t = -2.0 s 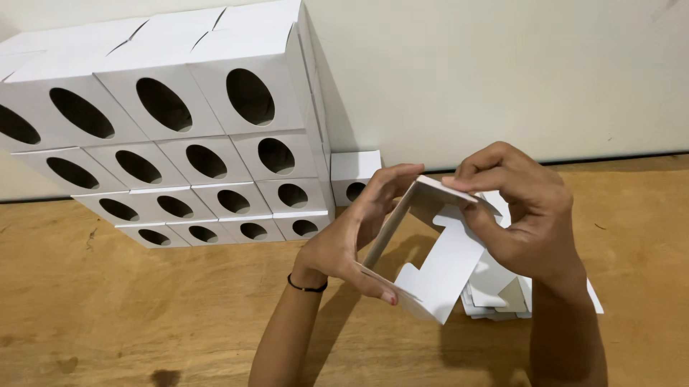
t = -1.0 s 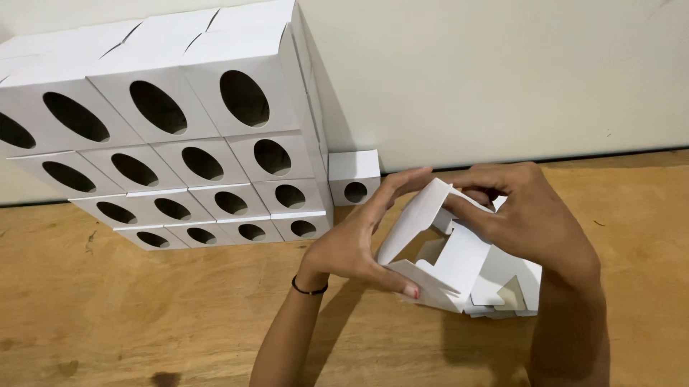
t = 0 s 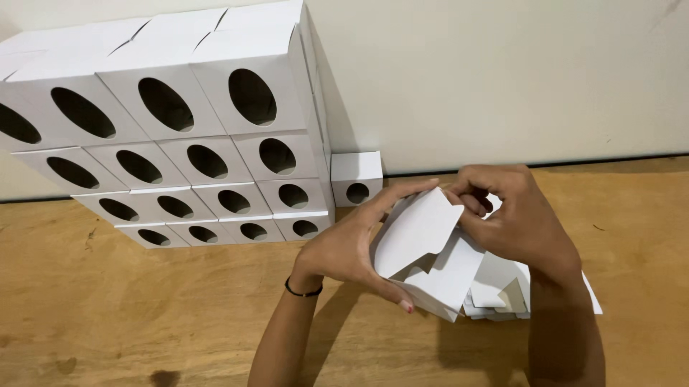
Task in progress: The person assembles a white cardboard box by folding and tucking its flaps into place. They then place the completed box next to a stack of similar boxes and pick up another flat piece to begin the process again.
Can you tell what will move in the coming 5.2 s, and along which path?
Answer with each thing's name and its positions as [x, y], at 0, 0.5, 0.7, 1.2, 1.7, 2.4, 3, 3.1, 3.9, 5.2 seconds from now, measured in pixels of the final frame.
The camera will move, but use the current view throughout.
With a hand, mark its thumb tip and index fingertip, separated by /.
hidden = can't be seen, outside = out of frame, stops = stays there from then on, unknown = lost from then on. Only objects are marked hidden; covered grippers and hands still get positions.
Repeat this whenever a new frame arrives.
white cardboard box with oval window: [426, 253] [419, 245] [416, 242] [412, 239] [401, 236] [393, 233] [396, 240] [400, 240] [419, 232] [436, 153]
left hand: [409, 308]/[435, 182] [406, 303]/[416, 167] [405, 299]/[416, 164] [405, 298]/[406, 158] [398, 291]/[397, 153] [390, 288]/[384, 147] [387, 291]/[391, 153] [396, 292]/[399, 156] [363, 200]/[367, 220] [389, 192]/[372, 168]
right hand: [447, 198]/[468, 217] [441, 198]/[452, 210] [452, 203]/[446, 209] [454, 201]/[454, 210] [458, 199]/[456, 212] [454, 204]/[462, 216] [456, 219]/[467, 227] [461, 221]/[481, 226] [462, 267]/[441, 175] [424, 208]/[498, 128]

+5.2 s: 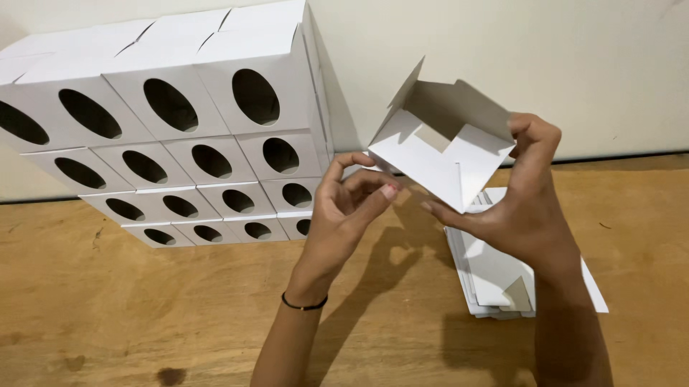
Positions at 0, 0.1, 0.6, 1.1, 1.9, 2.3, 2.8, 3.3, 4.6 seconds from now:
white cardboard box with oval window: [439, 151] [447, 166] [424, 215] [413, 221] [424, 213] [424, 217] [426, 217] [424, 224] [437, 210]
left hand: [392, 190]/[375, 166] [380, 188]/[356, 165] [405, 234]/[388, 145] [389, 209]/[384, 138] [399, 188]/[382, 182] [409, 186]/[408, 152] [394, 176]/[404, 152] [393, 181]/[403, 163] [397, 196]/[403, 195]
right hand: [427, 206]/[502, 125] [445, 214]/[512, 127] [471, 275]/[465, 145] [474, 194]/[463, 160] [466, 182]/[458, 180] [446, 194]/[438, 186] [450, 193]/[443, 187] [443, 200]/[428, 193] [471, 174]/[464, 171]

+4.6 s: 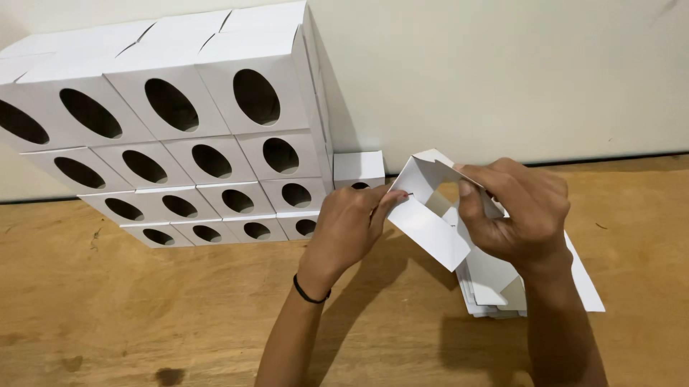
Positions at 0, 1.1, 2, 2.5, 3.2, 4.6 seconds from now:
white cardboard box with oval window: [436, 210] [399, 164] [408, 171] [411, 176] [417, 168] [411, 177]
left hand: [397, 196]/[402, 195] [372, 175]/[348, 131] [383, 180]/[375, 142] [380, 178]/[372, 140] [400, 192]/[373, 144] [441, 213]/[402, 172]
right hand: [470, 174]/[463, 171] [466, 206]/[444, 169] [422, 194]/[428, 181] [419, 204]/[459, 121] [425, 199]/[445, 136] [463, 168]/[446, 130]

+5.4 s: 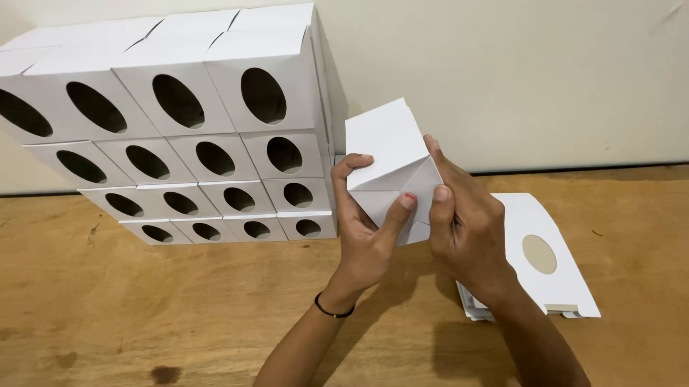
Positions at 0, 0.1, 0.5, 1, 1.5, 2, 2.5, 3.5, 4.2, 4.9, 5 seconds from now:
white cardboard box with oval window: [395, 172] [392, 169] [382, 166] [367, 163] [360, 159] [359, 153] [373, 149] [449, 205] [436, 209] [431, 215] [430, 212]
left hand: [410, 195]/[367, 160] [408, 193]/[364, 158] [395, 190]/[351, 157] [378, 185]/[330, 155] [369, 182]/[321, 153] [361, 182]/[312, 150] [396, 213]/[322, 146] [417, 245]/[360, 125] [430, 267]/[396, 159] [437, 272]/[403, 166] [436, 267]/[402, 163]
right hand: [446, 189]/[432, 143] [444, 188]/[433, 137] [436, 192]/[430, 138] [428, 196]/[412, 149] [428, 199]/[410, 151] [428, 195]/[414, 149] [467, 188]/[439, 123] [481, 255]/[474, 130] [447, 243]/[425, 219] [437, 237]/[445, 236] [429, 237]/[429, 235]

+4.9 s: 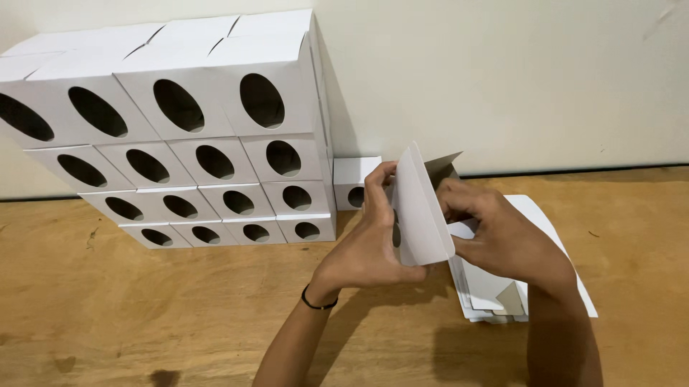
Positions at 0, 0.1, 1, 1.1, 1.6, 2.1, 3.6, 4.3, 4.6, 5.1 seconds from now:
white cardboard box with oval window: [428, 215] [428, 213] [421, 232] [421, 235] [428, 226] [428, 228] [421, 232] stops
left hand: [434, 271]/[401, 168] [434, 266]/[399, 165] [421, 270]/[380, 143] [426, 272]/[381, 145] [428, 262]/[378, 145] [426, 258]/[381, 147] [417, 250]/[374, 146] stops
right hand: [434, 237]/[443, 236] [426, 237]/[426, 236] [414, 259]/[411, 259] [413, 258]/[424, 272] [439, 228]/[454, 249] [439, 234]/[477, 249] [437, 248]/[485, 256] [442, 256]/[485, 266] [445, 283]/[499, 261] [451, 277]/[490, 283]

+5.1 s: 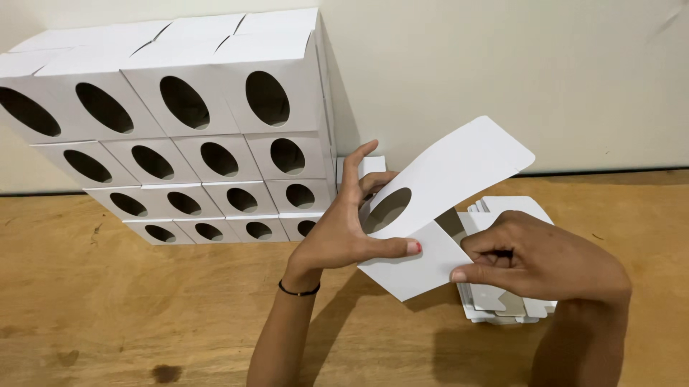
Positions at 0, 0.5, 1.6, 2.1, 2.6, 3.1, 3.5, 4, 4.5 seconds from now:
white cardboard box with oval window: [420, 230] [423, 236] [416, 246] [417, 270] [414, 270] [411, 268] [409, 267] [405, 262] [402, 258]
left hand: [415, 249]/[377, 144] [408, 244]/[407, 167] [393, 244]/[421, 185] [385, 272]/[429, 212] [377, 265]/[430, 205] [372, 260]/[428, 194] [373, 264]/[426, 198] [368, 263]/[409, 172] [368, 262]/[403, 168]
right hand: [453, 277]/[493, 283] [469, 235]/[506, 243] [456, 215]/[439, 204] [461, 216]/[453, 219] [455, 212]/[453, 222] [459, 214]/[451, 231] [462, 219]/[450, 225] [454, 220]/[488, 238] [454, 218]/[499, 227]

